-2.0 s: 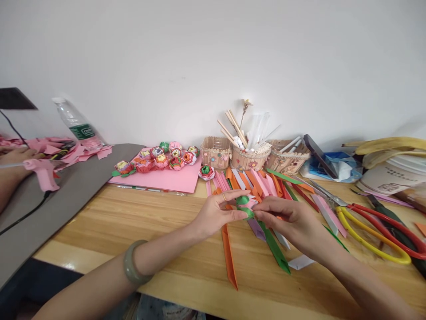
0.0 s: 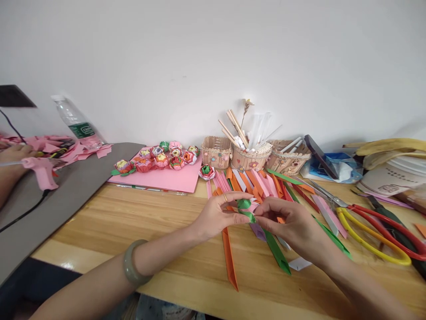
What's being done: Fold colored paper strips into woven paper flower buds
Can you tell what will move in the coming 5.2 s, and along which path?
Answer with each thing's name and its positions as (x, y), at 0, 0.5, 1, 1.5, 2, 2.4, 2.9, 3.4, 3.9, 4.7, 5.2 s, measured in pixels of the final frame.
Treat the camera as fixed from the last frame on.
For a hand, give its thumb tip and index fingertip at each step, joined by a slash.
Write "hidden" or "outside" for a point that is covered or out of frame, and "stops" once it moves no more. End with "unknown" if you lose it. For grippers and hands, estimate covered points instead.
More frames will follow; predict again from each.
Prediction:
pink and green woven paper flower bud: (247, 209) (247, 209) (247, 211) (243, 199) (241, 195) (243, 198) (244, 201) (244, 199) (244, 199) (240, 196) (241, 197)
left hand: (253, 222)/(254, 198) (253, 221)/(253, 197) (249, 206)/(249, 196) (247, 209)/(239, 187) (245, 209)/(234, 182) (248, 214)/(241, 185) (249, 218)/(246, 185) (251, 215)/(245, 186) (250, 215)/(243, 186) (248, 210)/(239, 185) (247, 209)/(237, 187)
right hand: (254, 216)/(257, 225) (254, 215)/(255, 223) (256, 214)/(252, 219) (265, 212)/(253, 204) (277, 209)/(266, 202) (258, 211)/(252, 209) (254, 209)/(256, 215) (257, 212)/(253, 211) (252, 210)/(252, 215) (253, 208)/(247, 210) (249, 207)/(248, 213)

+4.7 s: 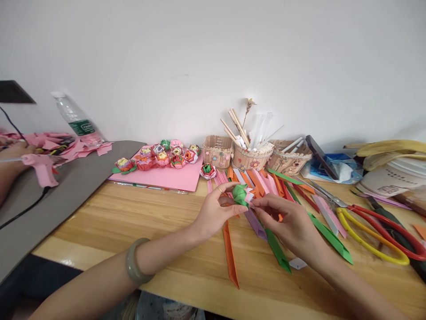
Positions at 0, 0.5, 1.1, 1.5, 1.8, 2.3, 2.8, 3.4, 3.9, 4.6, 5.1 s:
right hand: (254, 207)/(248, 209) (250, 207)/(250, 212) (252, 207)/(251, 215) (253, 206)/(251, 214) (252, 205)/(249, 211) (253, 208)/(251, 211) (255, 206)/(248, 208) (255, 205)/(249, 209) (251, 208)/(252, 215) (255, 209)/(248, 212) (253, 211)/(254, 218)

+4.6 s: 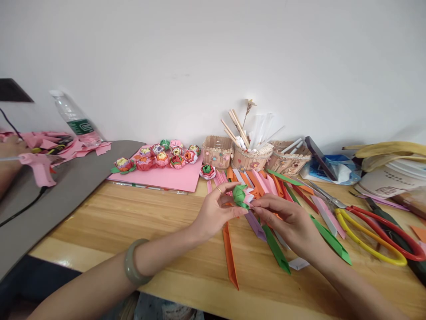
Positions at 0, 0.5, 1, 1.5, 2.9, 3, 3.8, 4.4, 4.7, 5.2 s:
left hand: (249, 211)/(241, 185) (252, 217)/(244, 190) (251, 212)/(247, 190) (250, 214)/(246, 190) (241, 199)/(238, 182) (244, 202)/(241, 182) (246, 207)/(248, 186) (248, 212)/(253, 188) stops
right hand: (255, 209)/(248, 213) (253, 211)/(254, 219) (253, 211)/(259, 221) (253, 212)/(257, 220) (275, 204)/(262, 196) (273, 204)/(261, 198) (254, 206)/(251, 208) (258, 208)/(252, 214) (257, 208)/(251, 212) (254, 209)/(253, 216)

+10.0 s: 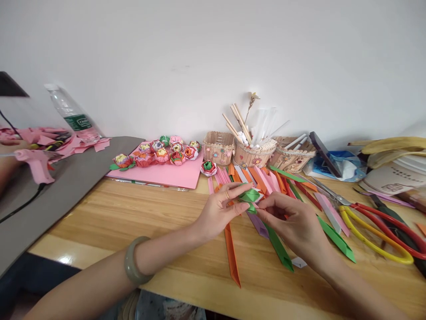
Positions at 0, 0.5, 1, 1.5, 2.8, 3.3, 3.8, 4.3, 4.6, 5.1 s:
left hand: (250, 206)/(253, 185) (250, 203)/(246, 187) (247, 198)/(244, 184) (254, 213)/(252, 187) (253, 211)/(247, 190) (251, 203)/(252, 182) (251, 207)/(254, 186) (252, 207)/(255, 187) stops
right hand: (255, 208)/(258, 216) (262, 205)/(255, 202) (264, 206)/(257, 202) (261, 205)/(258, 205) (258, 215)/(255, 212) (265, 200)/(262, 207) (262, 207)/(260, 215) (264, 207)/(259, 212) (263, 204)/(261, 215) (261, 204)/(259, 216)

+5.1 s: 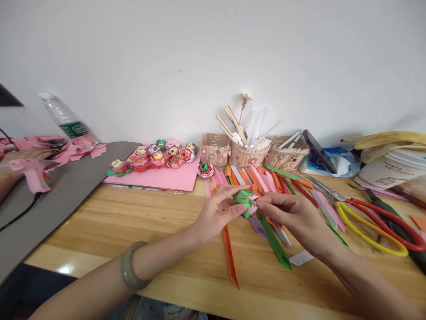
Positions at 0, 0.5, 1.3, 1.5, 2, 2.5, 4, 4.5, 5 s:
pink and green woven paper flower bud: (246, 203) (245, 202) (245, 201) (245, 202) (247, 204) (246, 202) (238, 197) (239, 195) (242, 196)
left hand: (248, 206)/(251, 189) (248, 206)/(251, 188) (247, 209)/(251, 189) (248, 211)/(251, 189) (249, 211)/(254, 189) (244, 203)/(251, 186) (246, 206)/(238, 187) (243, 201)/(235, 185) (248, 211)/(236, 178)
right hand: (255, 203)/(254, 216) (255, 204)/(252, 211) (256, 203)/(255, 215) (255, 204)/(253, 213) (254, 209)/(256, 215) (253, 205)/(255, 212) (257, 211)/(252, 204) (260, 210)/(249, 199) (264, 201)/(253, 201)

